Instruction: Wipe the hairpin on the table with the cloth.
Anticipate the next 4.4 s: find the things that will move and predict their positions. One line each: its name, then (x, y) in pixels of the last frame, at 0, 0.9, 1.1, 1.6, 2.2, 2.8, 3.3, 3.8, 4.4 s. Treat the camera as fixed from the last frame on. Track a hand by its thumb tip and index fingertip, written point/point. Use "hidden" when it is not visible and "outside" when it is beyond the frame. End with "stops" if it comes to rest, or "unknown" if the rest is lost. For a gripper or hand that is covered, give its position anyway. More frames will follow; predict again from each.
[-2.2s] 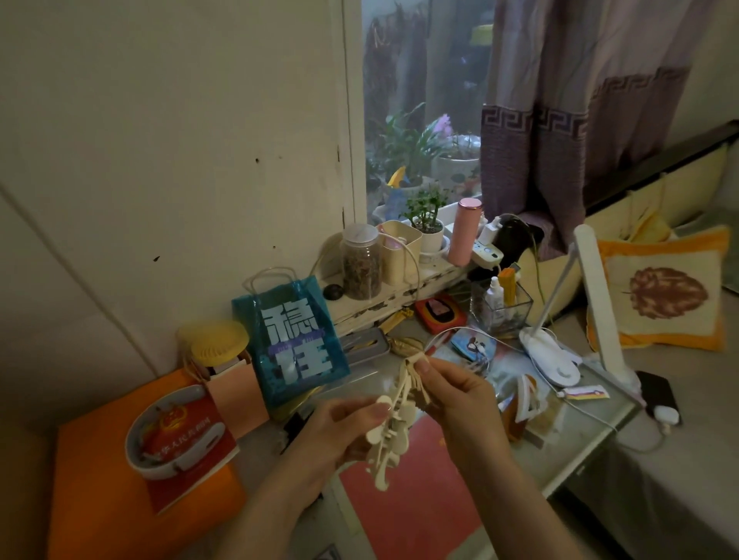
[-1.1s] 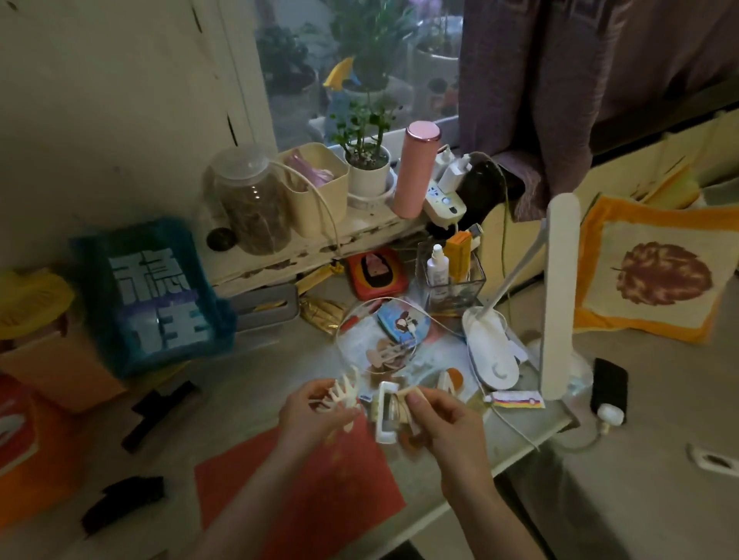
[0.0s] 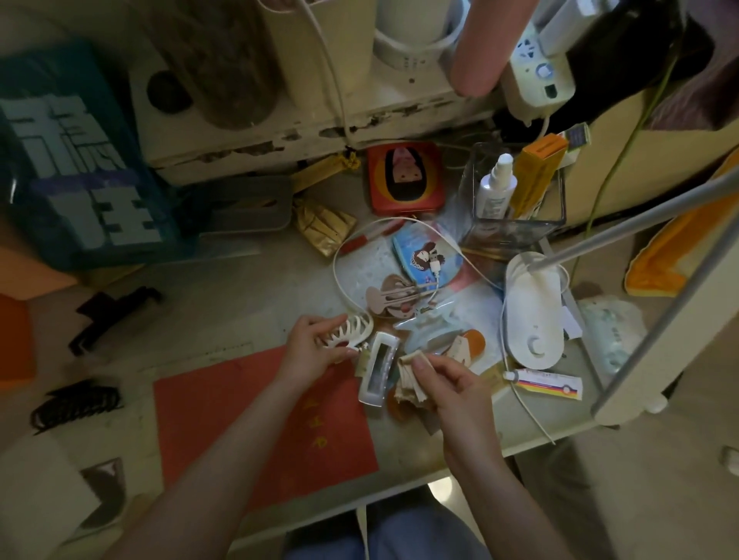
folded beige cloth: (410, 379) (273, 425) (177, 450) (60, 479) (88, 465) (43, 456) outside outside outside
black and clear rectangular hair clip: (115, 322) (115, 322) (115, 322) (115, 322) (122, 317) (61, 339) outside outside outside
left hand: (355, 353)/(345, 316) (178, 366)/(169, 347) (102, 364)/(98, 344) (51, 340)/(54, 313) (93, 307)/(100, 309) (28, 317)/(27, 311) outside outside unknown
right hand: (414, 359)/(408, 356) (270, 404)/(256, 416) (174, 425)/(160, 436) (65, 461)/(54, 472) (96, 448)/(85, 448) (58, 440)/(32, 441) outside outside outside

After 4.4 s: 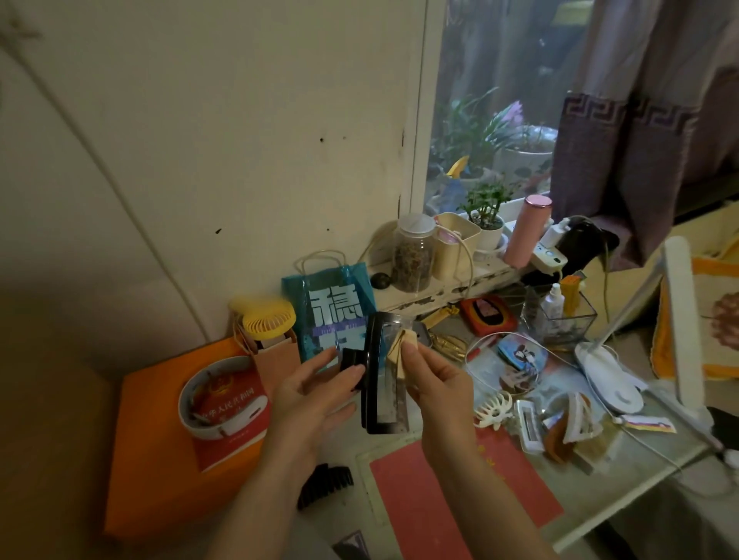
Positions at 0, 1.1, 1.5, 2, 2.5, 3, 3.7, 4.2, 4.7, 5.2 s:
folded beige cloth: (402, 351) (398, 354) (397, 368) (418, 351) (415, 325) (391, 341) (383, 369) (392, 373) (392, 387) (405, 370)
black and clear rectangular hair clip: (381, 373) (376, 341) (357, 329) (364, 344) (389, 377) (374, 360) (359, 345) (362, 348) (357, 383) (363, 378)
left hand: (363, 373)/(344, 344) (361, 341)/(342, 319) (342, 329)/(329, 315) (339, 345)/(333, 326) (369, 377)/(360, 349) (353, 362)/(344, 334) (340, 348)/(332, 325) (349, 355)/(337, 330) (361, 334)/(352, 305) (360, 339)/(350, 327)
right hand: (404, 346)/(393, 342) (399, 356)/(388, 342) (395, 366)/(384, 352) (421, 348)/(405, 342) (415, 321)/(403, 313) (392, 341)/(379, 333) (382, 365)/(370, 353) (389, 372)/(379, 358) (390, 388)/(380, 370) (405, 372)/(394, 349)

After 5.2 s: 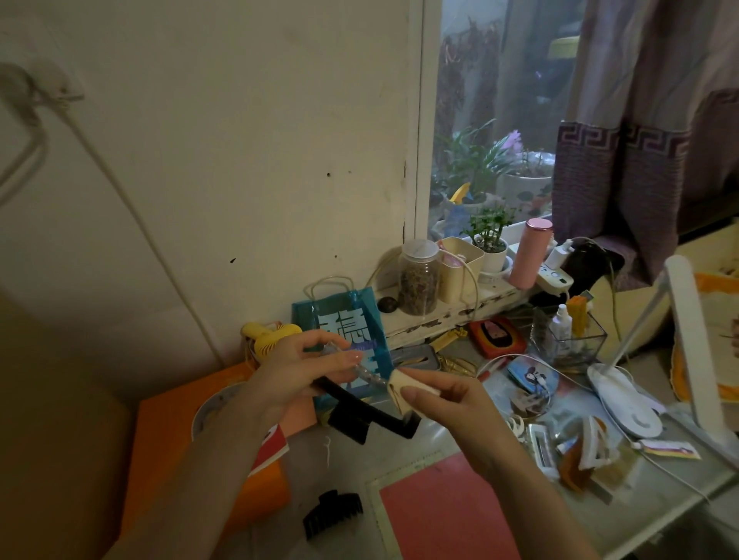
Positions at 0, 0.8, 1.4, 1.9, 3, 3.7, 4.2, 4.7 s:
folded beige cloth: (405, 391) (414, 378) (410, 383) (412, 384) (405, 377) (418, 383) (403, 391) (407, 396)
black and clear rectangular hair clip: (366, 400) (365, 400) (369, 433) (363, 423) (368, 426) (363, 406) stops
left hand: (362, 362)/(353, 350) (347, 378)/(342, 371) (386, 404)/(387, 405) (374, 394)/(377, 389) (376, 394)/(373, 388) (361, 385)/(361, 380) (367, 382)/(357, 370) (369, 377)/(351, 365)
right hand: (406, 393)/(395, 371) (414, 377)/(406, 364) (404, 381)/(397, 371) (410, 390)/(398, 368) (400, 376)/(395, 363) (415, 383)/(408, 371) (399, 389)/(396, 377) (396, 399)/(396, 385)

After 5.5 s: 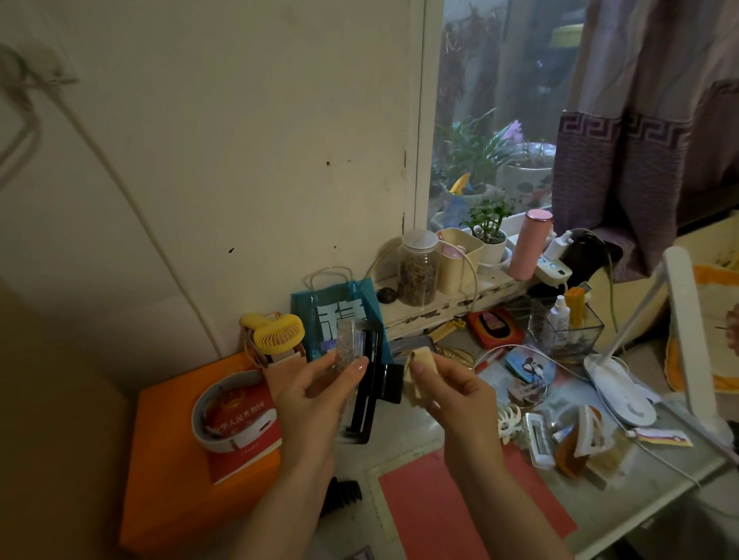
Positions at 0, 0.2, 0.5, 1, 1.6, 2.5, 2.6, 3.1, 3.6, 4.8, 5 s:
folded beige cloth: (418, 373) (404, 374) (405, 376) (412, 383) (417, 393) (426, 398) (432, 393) (411, 411) (447, 424) (531, 363) (528, 365)
black and clear rectangular hair clip: (363, 381) (367, 384) (365, 379) (374, 384) (385, 422) (379, 399) (380, 400) (370, 398) (401, 419) (470, 388) (474, 393)
left hand: (363, 360)/(343, 345) (370, 363)/(352, 350) (367, 359)/(345, 345) (379, 363)/(358, 348) (376, 364)/(378, 360) (345, 355)/(347, 346) (346, 358)/(348, 349) (338, 361)/(339, 350) (372, 390)/(371, 374) (452, 387)/(449, 383) (456, 391)/(453, 386)
right hand: (414, 366)/(412, 355) (398, 370)/(397, 359) (394, 375)/(396, 364) (402, 380)/(406, 370) (406, 394)/(405, 378) (426, 386)/(412, 383) (432, 381)/(421, 373) (408, 398)/(394, 396) (442, 414)/(430, 413) (528, 361)/(524, 359) (525, 363)/(521, 361)

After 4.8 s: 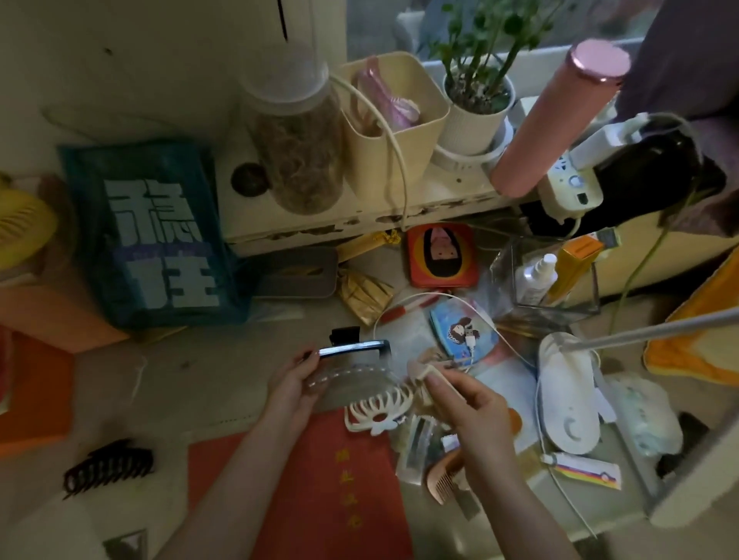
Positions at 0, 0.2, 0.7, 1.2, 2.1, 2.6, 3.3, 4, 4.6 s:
folded beige cloth: (430, 382) (429, 376) (424, 386) (406, 407) (164, 523) outside outside outside outside
black toothed claw clip: (109, 466) (109, 466) (109, 466) (109, 466) (114, 463) (119, 468) (72, 507) outside outside
left hand: (321, 356)/(321, 347) (331, 357)/(329, 348) (330, 356)/(327, 350) (318, 371)/(302, 358) (91, 461)/(90, 447) (97, 460)/(92, 454) (14, 507)/(34, 481) outside outside
right hand: (427, 376)/(423, 371) (427, 370)/(421, 365) (425, 378)/(418, 370) (404, 399)/(399, 392) (164, 511)/(159, 513) (112, 557)/(106, 553) outside outside outside

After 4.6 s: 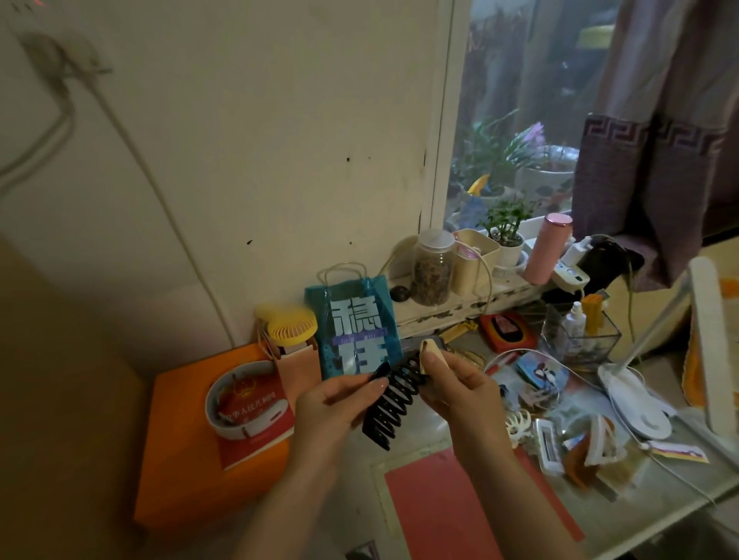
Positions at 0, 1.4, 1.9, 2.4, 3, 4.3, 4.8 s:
folded beige cloth: (431, 356) (408, 341) (385, 365) (381, 394) (396, 345) (396, 379) (384, 373)
black toothed claw clip: (395, 400) (392, 380) (374, 369) (355, 359) (378, 382) (362, 380) (373, 390)
left hand: (383, 385)/(380, 377) (381, 369)/(381, 350) (361, 367)/(360, 345) (346, 359)/(344, 338) (365, 377)/(367, 352) (349, 377)/(347, 352) (363, 388)/(361, 360)
right hand: (423, 356)/(413, 355) (413, 340)/(403, 330) (386, 369)/(378, 353) (380, 397)/(370, 382) (398, 345)/(388, 336) (395, 378)/(385, 369) (384, 378)/(374, 364)

